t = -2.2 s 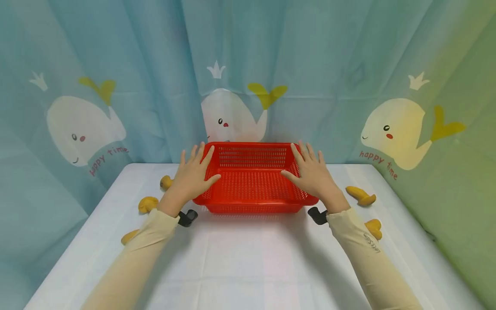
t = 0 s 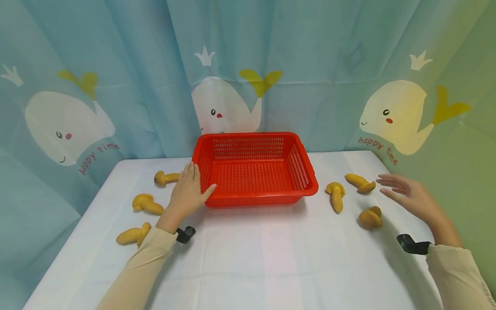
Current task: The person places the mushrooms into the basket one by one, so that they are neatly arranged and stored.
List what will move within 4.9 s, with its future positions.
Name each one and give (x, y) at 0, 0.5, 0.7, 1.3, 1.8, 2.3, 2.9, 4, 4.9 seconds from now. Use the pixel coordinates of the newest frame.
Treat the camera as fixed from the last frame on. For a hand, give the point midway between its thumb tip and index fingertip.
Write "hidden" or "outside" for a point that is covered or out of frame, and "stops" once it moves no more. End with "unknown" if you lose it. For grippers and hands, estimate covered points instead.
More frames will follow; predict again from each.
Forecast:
yellow mushroom: (370, 218) (370, 218) (370, 218) (370, 218) (370, 218) (371, 218) (372, 218) (370, 216) (373, 206)
right hand: (380, 186) (382, 200) (381, 203) (381, 206) (376, 209) (376, 213) (374, 216) (377, 218) (381, 210)

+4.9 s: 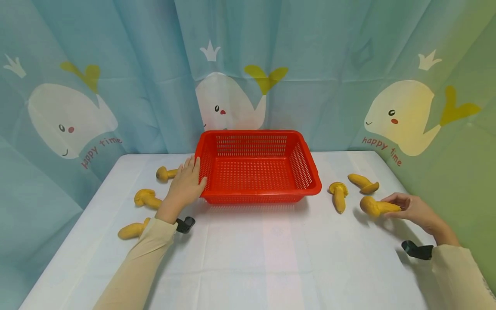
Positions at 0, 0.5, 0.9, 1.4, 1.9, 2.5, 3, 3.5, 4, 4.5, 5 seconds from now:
yellow mushroom: (377, 207) (380, 190) (375, 176) (362, 161) (341, 153) (323, 150) (308, 153) (287, 150) (269, 141) (264, 127) (252, 126)
right hand: (384, 211) (388, 195) (381, 180) (368, 164) (345, 154) (328, 153) (314, 156) (292, 153) (274, 143) (270, 129) (259, 126)

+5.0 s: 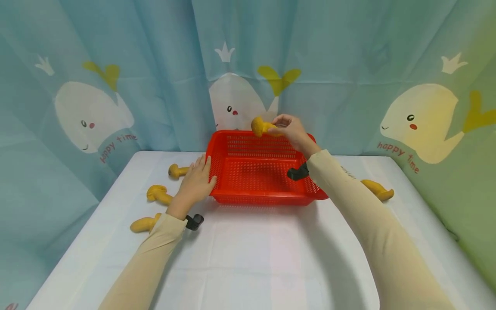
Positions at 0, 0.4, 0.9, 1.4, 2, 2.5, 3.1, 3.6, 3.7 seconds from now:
yellow mushroom: (263, 127) (251, 135) (237, 147) (235, 156) (234, 159) (236, 159) stops
right hand: (270, 127) (254, 134) (240, 146) (237, 155) (235, 158) (239, 158) (244, 146) (256, 144) (262, 146)

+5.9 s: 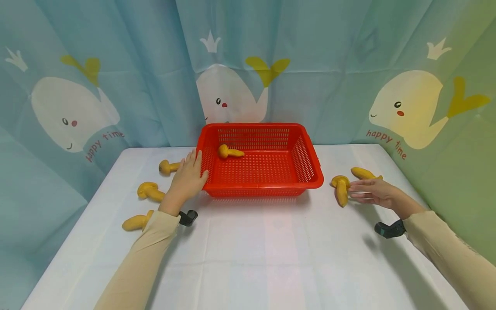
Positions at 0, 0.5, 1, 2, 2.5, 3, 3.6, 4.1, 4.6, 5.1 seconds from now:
yellow mushroom: (341, 189) (343, 189) (336, 187) (341, 170) (351, 158) (356, 138) (351, 116) (346, 104) (335, 97) (317, 90)
right hand: (351, 187) (346, 186) (338, 188) (341, 171) (353, 160) (358, 140) (353, 119) (346, 106) (334, 98) (318, 94)

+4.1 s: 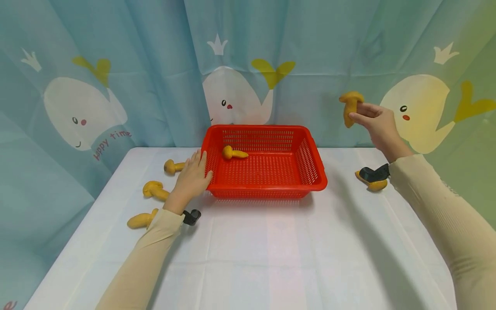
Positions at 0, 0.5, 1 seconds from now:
yellow mushroom: (350, 107) (339, 100) (322, 93)
right hand: (351, 109) (339, 101) (323, 97)

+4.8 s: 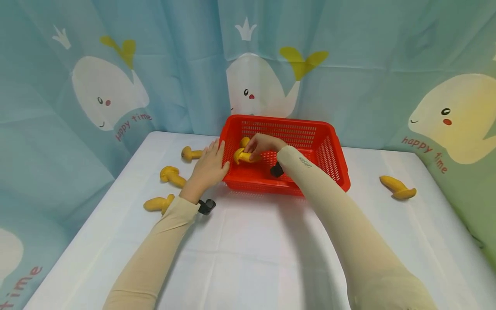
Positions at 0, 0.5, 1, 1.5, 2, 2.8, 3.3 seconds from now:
right hand: (247, 156) (248, 156) (251, 154) (258, 155) (263, 148) (278, 131) (299, 116)

